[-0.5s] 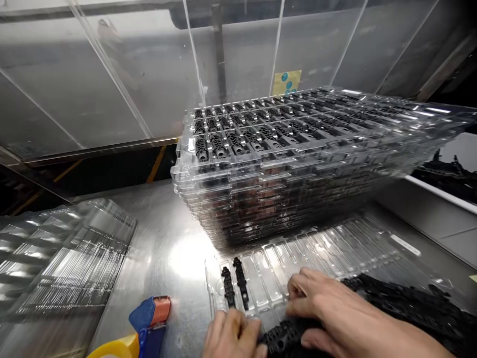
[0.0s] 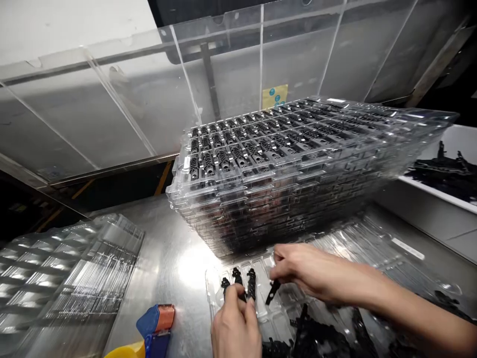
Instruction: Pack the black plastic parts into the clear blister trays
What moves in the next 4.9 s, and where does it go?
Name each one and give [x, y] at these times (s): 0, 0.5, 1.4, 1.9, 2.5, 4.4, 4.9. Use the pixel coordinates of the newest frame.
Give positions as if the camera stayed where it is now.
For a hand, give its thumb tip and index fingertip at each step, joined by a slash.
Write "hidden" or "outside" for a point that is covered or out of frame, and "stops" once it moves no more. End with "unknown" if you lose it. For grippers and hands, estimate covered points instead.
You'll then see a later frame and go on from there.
black perforated plastic part: [252, 284] [250, 270] [249, 281] stops
black perforated plastic part: [273, 290] [267, 290] [262, 277] stops
black perforated plastic part: hidden hidden [315, 287] [292, 284] [275, 272] stops
left hand: [243, 301]/[246, 294] [245, 294]/[246, 278] [266, 289]/[262, 276] [292, 290]/[276, 286] [269, 279]/[260, 274] unknown
right hand: [290, 276]/[291, 295] [265, 278]/[265, 286] [327, 289]/[318, 294] [306, 277]/[287, 283] [293, 287]/[290, 287] [424, 346]/[396, 330] [404, 323]/[389, 315]

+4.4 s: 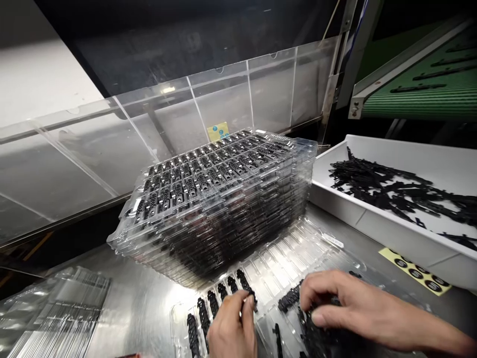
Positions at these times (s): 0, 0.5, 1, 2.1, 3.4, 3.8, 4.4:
black perforated plastic part: hidden hidden [272, 276] [265, 265] [271, 267] hidden hidden
right hand: [319, 323]/[305, 316] [313, 309]/[305, 305] [276, 258]/[268, 259] [278, 266]/[268, 259] [332, 300]/[322, 295] [343, 295]/[343, 302] [289, 246]/[277, 246]

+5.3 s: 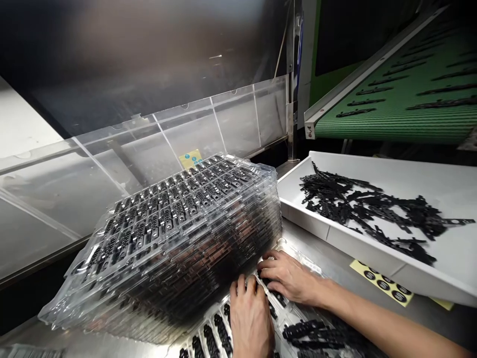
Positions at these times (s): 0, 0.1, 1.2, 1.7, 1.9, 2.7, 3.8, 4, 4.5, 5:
black perforated plastic part: [275, 291] [273, 288] hidden hidden [266, 286] stops
black perforated plastic part: hidden hidden [276, 255] [292, 250] [293, 259] [279, 263] stops
black perforated plastic part: hidden hidden hidden hidden hidden hidden [282, 249] [282, 254] [284, 263] [284, 263]
black perforated plastic part: hidden hidden hidden hidden hidden hidden hidden hidden [309, 321] [338, 305]
left hand: [262, 294]/[264, 288] [258, 292]/[260, 285] [263, 270]/[274, 267] [270, 274]/[271, 272] [259, 279]/[264, 280] [265, 287]/[264, 281] unknown
right hand: [264, 284]/[261, 283] [271, 285]/[269, 285] [289, 254]/[282, 259] [295, 248]/[287, 255] [299, 260]/[287, 264] [283, 265]/[274, 265] [285, 257]/[283, 264] [288, 266]/[282, 266] [332, 346]/[316, 325] [340, 305]/[334, 307]

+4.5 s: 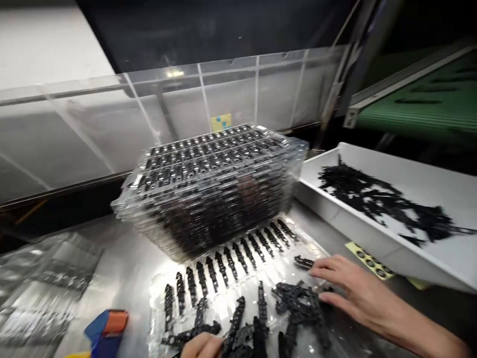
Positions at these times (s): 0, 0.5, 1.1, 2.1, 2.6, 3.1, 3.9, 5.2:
black perforated plastic part: [307, 264] [328, 257] [321, 258] stops
black perforated plastic part: hidden hidden hidden [363, 310] [358, 303] [359, 300] hidden hidden
right hand: [318, 286]/[307, 273] [334, 262]/[328, 265] [333, 262]/[322, 264] [393, 318]/[404, 336] [392, 326]/[387, 339] [391, 327]/[380, 333] [317, 281]/[310, 291] [388, 336]/[369, 333]

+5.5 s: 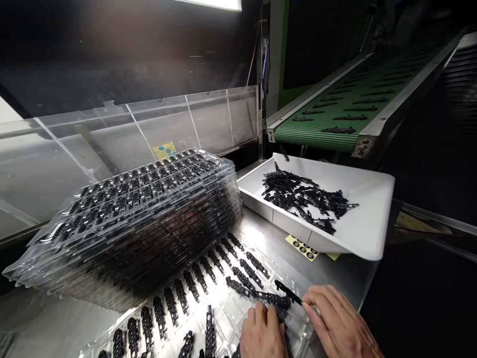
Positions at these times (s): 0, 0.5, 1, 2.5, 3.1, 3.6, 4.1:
black perforated plastic part: hidden hidden hidden [251, 316] [247, 320] [248, 325] [269, 320]
left hand: [272, 326]/[277, 314] [266, 319]/[275, 298] unknown
right hand: [311, 304]/[305, 307] [315, 305]/[299, 305] [300, 315]/[292, 321] [257, 289]/[260, 296] [258, 294]/[259, 301] [260, 293]/[260, 302] [285, 283]/[291, 299]

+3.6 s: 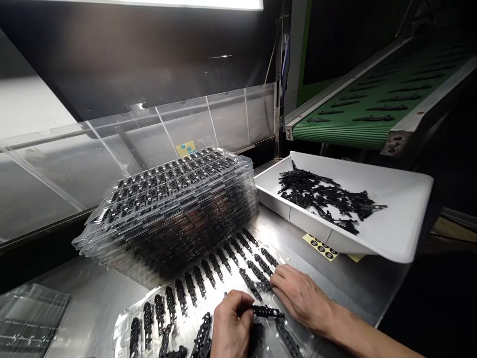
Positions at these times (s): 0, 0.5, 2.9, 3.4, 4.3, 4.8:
black perforated plastic part: [265, 312] [286, 311] hidden hidden hidden hidden
black perforated plastic part: hidden [313, 299] [294, 302] stops
left hand: [249, 311]/[254, 306] [266, 293]/[277, 287] [248, 277]/[257, 283] [256, 336]/[258, 336] unknown
right hand: [277, 285]/[276, 294] [304, 277]/[310, 292] [291, 340]/[291, 346] [283, 315]/[288, 325] [290, 330]/[283, 332] [283, 350]/outside

